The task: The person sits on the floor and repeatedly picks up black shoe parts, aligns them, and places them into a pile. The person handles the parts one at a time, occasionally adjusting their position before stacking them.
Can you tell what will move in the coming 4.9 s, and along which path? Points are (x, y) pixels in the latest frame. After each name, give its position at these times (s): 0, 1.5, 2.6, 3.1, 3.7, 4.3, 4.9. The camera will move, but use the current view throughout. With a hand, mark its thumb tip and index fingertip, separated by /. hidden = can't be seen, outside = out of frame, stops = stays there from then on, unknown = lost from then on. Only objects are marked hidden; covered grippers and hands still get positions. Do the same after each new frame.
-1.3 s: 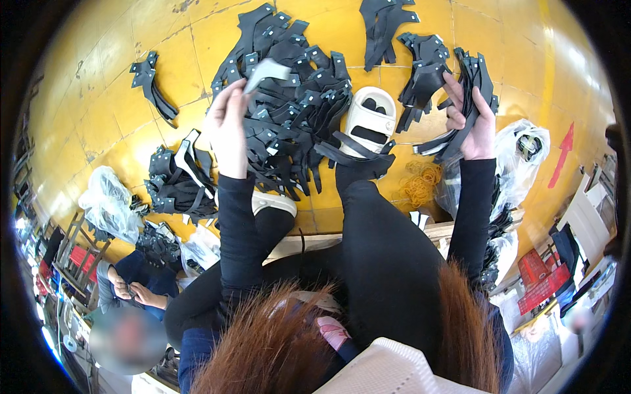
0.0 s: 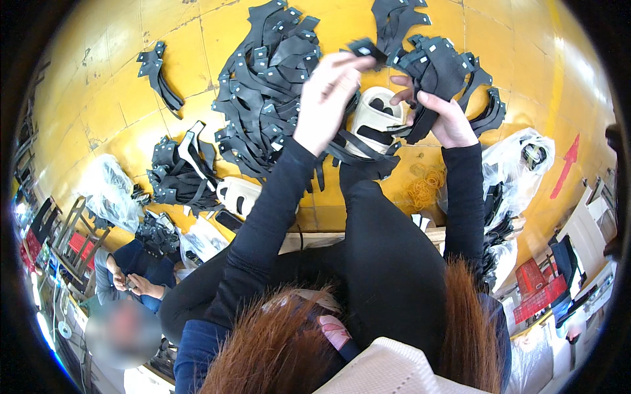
stack of black shoe parts: (437, 77) (472, 86) (468, 84) (466, 83) stops
left hand: (358, 76)/(369, 65) (346, 116)/(346, 106) (356, 129)/(353, 100) (357, 129)/(350, 103) (359, 130)/(351, 106) (355, 126)/(349, 105) (343, 112)/(341, 101)
right hand: (422, 94)/(404, 70) (458, 79)/(442, 72) (454, 79)/(437, 72) stops

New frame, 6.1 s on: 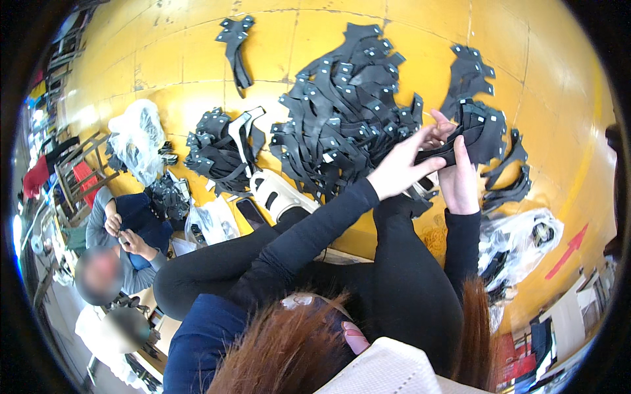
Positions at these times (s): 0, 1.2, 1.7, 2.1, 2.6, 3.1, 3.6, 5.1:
stack of black shoe parts: (473, 136) (276, 23) (280, 62) stops
left hand: (440, 158)/(435, 133) (264, 46)/(249, 38) (233, 154)/(239, 140) (218, 168)/(223, 148) (259, 184)/(265, 163) (316, 186)/(320, 173) (346, 150)/(347, 142) (386, 143)/(382, 130)
right hand: (459, 134)/(444, 123) (449, 150)/(447, 136) (463, 193)/(460, 180) (442, 211)/(440, 199) (470, 192)/(467, 179) (454, 167)/(450, 154) (458, 152)/(454, 142) (419, 117)/(418, 109)

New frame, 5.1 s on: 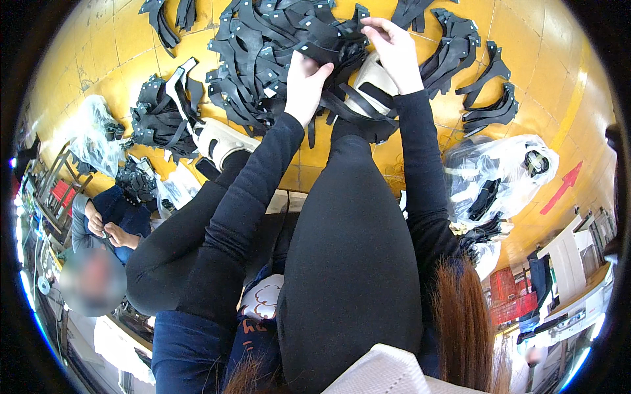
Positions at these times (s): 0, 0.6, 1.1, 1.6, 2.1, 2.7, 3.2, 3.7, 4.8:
bunch of black shoe parts: (321, 45) (247, 59) (290, 24) (244, 40) (247, 38) (297, 26) (225, 31) (300, 38) (298, 33)
left hand: (330, 63)/(323, 50) (265, 48)/(245, 34) (313, 37)/(313, 31) (253, 27)/(266, 20) (274, 37)/(279, 43) (315, 40)/(307, 36) (263, 22)/(256, 20) (324, 63)/(326, 49) (316, 48)/(314, 40)
right hand: (366, 29)/(364, 21) (328, 33)/(325, 25) (320, 19)/(315, 11) (355, 35)/(355, 32) (348, 39)/(355, 35) (356, 57)/(358, 29) (356, 60)/(354, 52) (328, 35)/(322, 29) (351, 50)/(351, 38)

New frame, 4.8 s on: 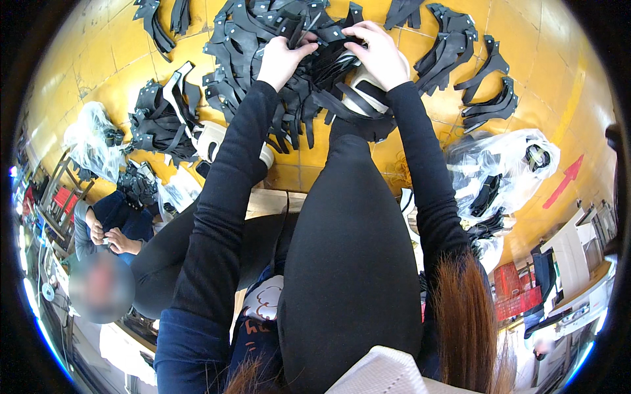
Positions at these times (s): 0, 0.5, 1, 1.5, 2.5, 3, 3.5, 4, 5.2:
bunch of black shoe parts: (294, 30) (292, 22) (200, 34) (237, 31) (256, 25) (272, 22) (254, 11) (107, 50) (261, 22)
curved black shoe part: hidden hidden hidden (336, 48) (406, 11) (443, 58) outside (127, 10) (152, 17)
left hand: (312, 45)/(310, 37) (307, 35)/(303, 33) (225, 22)/(230, 30) (270, 32)/(262, 40) (280, 35)/(283, 35) (300, 37)/(301, 45) (298, 26)/(298, 23) (127, 35)/(126, 33) (286, 30)/(281, 40)
right hand: (347, 45)/(347, 33) (348, 41)/(345, 23) (354, 47)/(349, 47) (347, 46)/(343, 43) (419, 16)/outside (473, 59)/(478, 40) (440, 13)/(442, 0) (448, 35)/(441, 25) (359, 30)/(359, 23)

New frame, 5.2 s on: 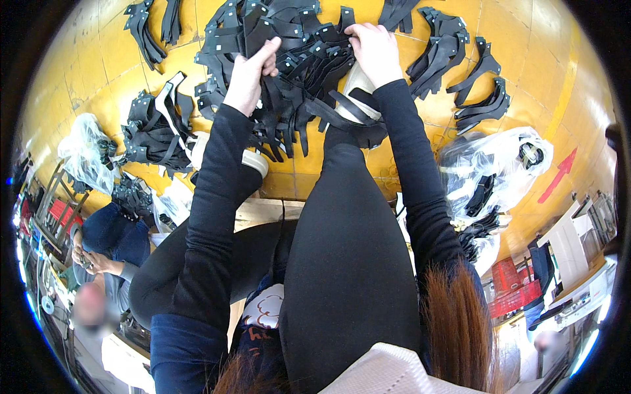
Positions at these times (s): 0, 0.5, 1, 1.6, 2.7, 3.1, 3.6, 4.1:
bunch of black shoe parts: (252, 34) (269, 43) (275, 41) (285, 36) (483, 62) stops
left hand: (278, 42)/(273, 52) (288, 60)/(283, 64) (286, 54)/(295, 53) (301, 63)/(306, 55) (290, 55)/(292, 46) (329, 79)/(328, 68) (336, 86)/(333, 84) (336, 91)/(338, 86)
right hand: (350, 39)/(349, 32) (349, 48)/(350, 42) (317, 68)/(312, 60) (288, 82)/(299, 40) (468, 66)/(492, 69) (421, 48)/(427, 36) (365, 57)/(360, 50) (358, 57)/(354, 53)

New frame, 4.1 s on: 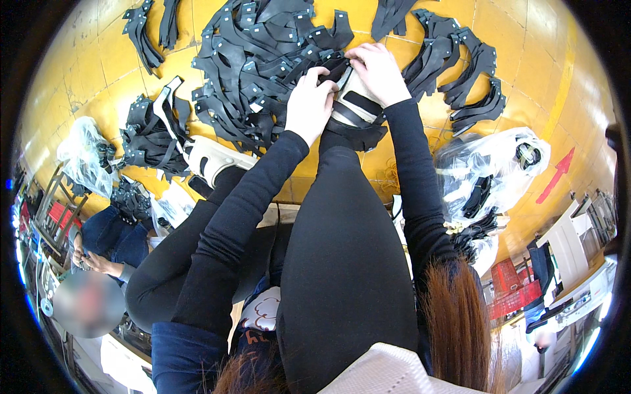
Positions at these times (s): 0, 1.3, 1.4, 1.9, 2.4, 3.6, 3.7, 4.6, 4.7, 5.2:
curved black shoe part: (336, 73) (318, 95) (318, 97) (308, 126) (304, 140) outside outside stops
curved black shoe part: hidden hidden hidden hidden hidden hidden hidden (435, 66) (457, 95) (478, 100)
left hand: (331, 95)/(333, 89) (320, 106)/(322, 103) (321, 109)/(322, 108) (318, 127)/(300, 119) (315, 144)/(306, 133) (164, 13)/(151, 3) (167, 12)/(151, 5) (175, 27)/(158, 20) (178, 27)/(167, 19) (210, 30)/(210, 20)
right hand: (352, 61)/(349, 57) (327, 84)/(325, 79) (327, 88)/(325, 83) (318, 121)/(312, 114) (323, 141)/(310, 135) (342, 67)/(345, 62) (343, 68)/(345, 63) (454, 79)/(457, 73) (481, 109)/(483, 102) (487, 85)/(501, 88)

